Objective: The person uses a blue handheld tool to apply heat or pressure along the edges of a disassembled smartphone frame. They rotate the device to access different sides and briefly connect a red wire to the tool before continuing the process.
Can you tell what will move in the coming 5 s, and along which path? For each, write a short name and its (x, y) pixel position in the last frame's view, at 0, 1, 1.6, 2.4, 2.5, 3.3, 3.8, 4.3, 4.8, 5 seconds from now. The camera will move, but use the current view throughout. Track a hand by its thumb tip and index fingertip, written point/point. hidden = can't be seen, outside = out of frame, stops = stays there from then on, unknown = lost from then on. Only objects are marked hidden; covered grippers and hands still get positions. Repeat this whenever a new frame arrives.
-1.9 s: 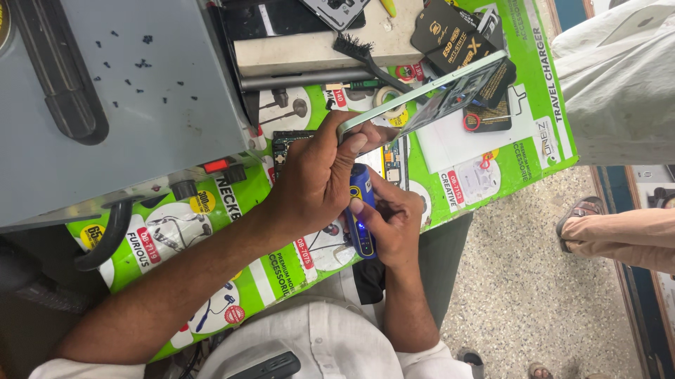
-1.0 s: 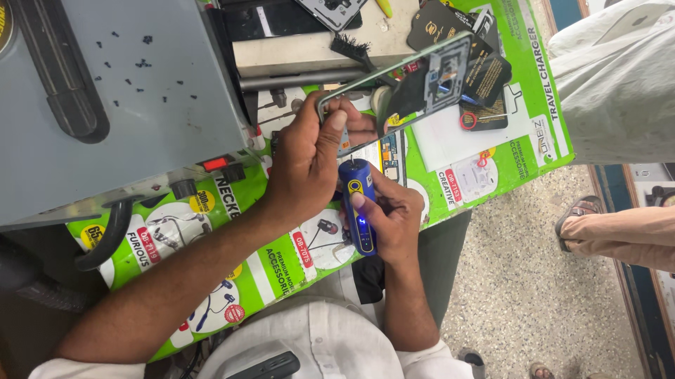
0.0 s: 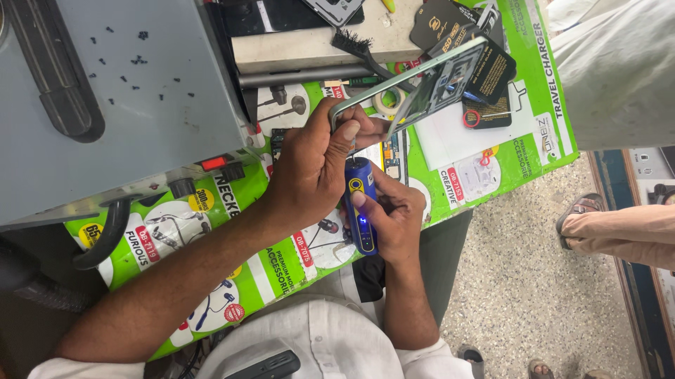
pale green smartphone frame: (409, 93) (393, 87) (387, 86) (388, 88) (387, 89) (398, 99) (408, 103) stops
blue handheld rotary tool: (362, 206) (374, 204) (377, 204) (361, 203) (363, 203) (356, 212) stops
left hand: (356, 126)/(364, 121) (340, 111)/(349, 107) (335, 106)/(346, 110) (336, 108)/(348, 108) (336, 108)/(349, 106) (344, 119)/(351, 91) (354, 129)/(354, 96) (347, 124)/(348, 92) (350, 128)/(355, 98) (351, 129)/(356, 99)
right hand: (357, 195)/(355, 163) (380, 193)/(363, 173) (387, 188)/(365, 171) (363, 191)/(351, 168) (367, 190)/(353, 167) (352, 197)/(353, 165) stops

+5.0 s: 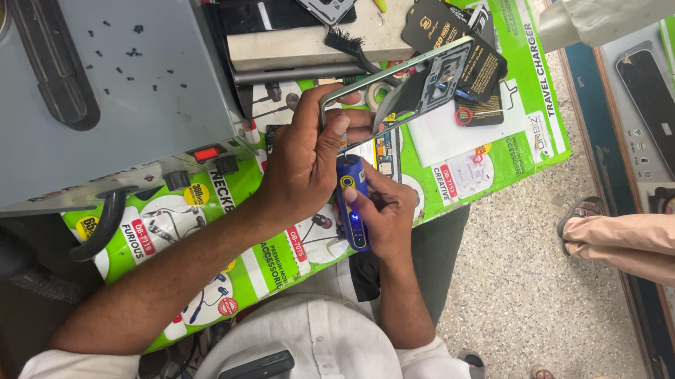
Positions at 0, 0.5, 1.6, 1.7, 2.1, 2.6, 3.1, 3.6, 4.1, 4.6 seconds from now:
right hand: (346, 192)/(346, 160) (348, 190)/(347, 160) (349, 192)/(348, 159) (352, 191)/(349, 160) (353, 191)/(346, 162) (360, 189)/(347, 166) (358, 189)/(350, 161) (352, 192)/(347, 159) stops

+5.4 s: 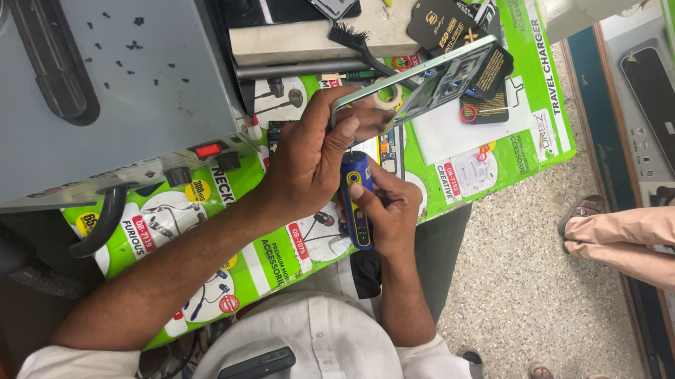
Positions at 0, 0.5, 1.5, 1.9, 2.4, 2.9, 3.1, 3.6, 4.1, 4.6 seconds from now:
pale green smartphone frame: (413, 89) (413, 95) outside outside stops
blue handheld rotary tool: (358, 200) (360, 200) (508, 273) (482, 279) outside stops
left hand: (352, 121)/(364, 92) (352, 118)/(359, 89) (270, 253)/(271, 255) (226, 327)/(220, 316) outside outside outside outside outside (263, 375)/(259, 365)
right hand: (355, 188)/(350, 159) (359, 187)/(353, 158) (527, 219)/(535, 193) (470, 210)/(510, 193) (369, 284)/(371, 270) outside outside outside outside (523, 323)/(456, 251)

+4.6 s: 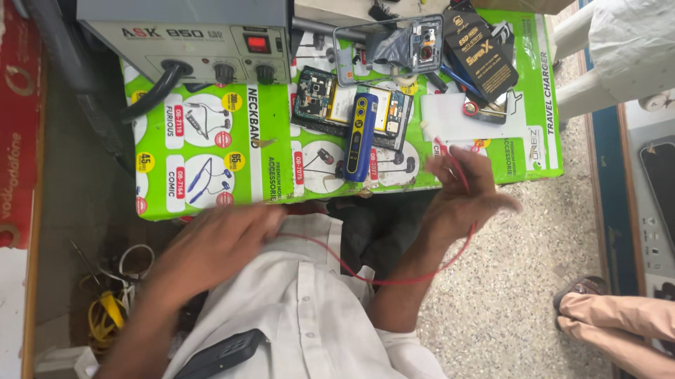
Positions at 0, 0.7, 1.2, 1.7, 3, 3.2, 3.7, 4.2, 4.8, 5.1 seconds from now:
blue handheld rotary tool: (360, 137) (365, 72) (368, 73) (369, 61) (367, 99) (352, 135) (351, 173) (345, 199) (383, 183) (387, 176)
red charging cable: (369, 280) (354, 254) (359, 246) (362, 252) (329, 219) (331, 239) (327, 259) (327, 279) (359, 271) (366, 260)
left hand: (269, 222)/(265, 223) (383, 64)/(377, 80) (397, 69)/(370, 72) (400, 75)/(365, 58) (377, 124)/(363, 73) (303, 128)/(296, 129) (138, 375)/(143, 378) outside (185, 357)/(167, 363) (283, 244)/(273, 248)
right hand: (512, 204)/(460, 150) (408, 145)/(420, 138) (391, 146)/(404, 146) (387, 144)/(396, 142) (386, 99)/(375, 76) (372, 118)/(354, 106) (379, 142)/(371, 126) (374, 162)/(368, 144) (413, 151)/(381, 143) (400, 145)/(373, 143)

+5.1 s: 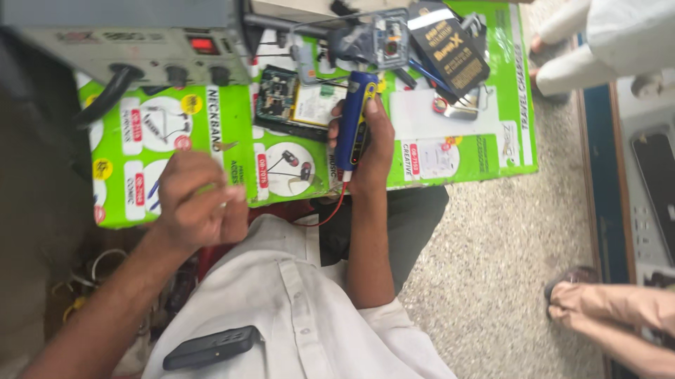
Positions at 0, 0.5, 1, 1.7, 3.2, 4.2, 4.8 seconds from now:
pale green smartphone frame: (351, 45) (351, 45) (358, 27) (362, 20) (377, 3) (411, 42) (413, 34)
blue handheld rotary tool: (355, 121) (373, 103) (372, 100) (372, 97) (328, 105) stops
red charging cable: (329, 218) (317, 200) (310, 183) (315, 171) (304, 170) stops
left hand: (242, 188)/(229, 186) (313, 37)/outside (314, 11)/outside (303, 6)/outside outside (329, 5)/outside outside
right hand: (377, 102)/(350, 98) (399, 90)/(370, 83) (397, 91)/(384, 66) (397, 78)/(388, 53) (328, 94)/(333, 70) stops

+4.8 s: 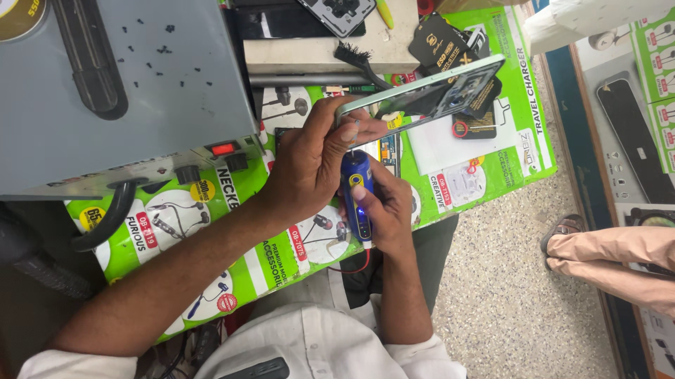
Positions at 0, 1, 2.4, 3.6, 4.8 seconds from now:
pale green smartphone frame: (420, 100) (414, 96) (418, 97) (398, 86) (413, 95)
left hand: (352, 127)/(359, 106) (353, 123)/(364, 107) (358, 128)/(369, 107) (337, 112)/(348, 106) (351, 126)/(357, 119)

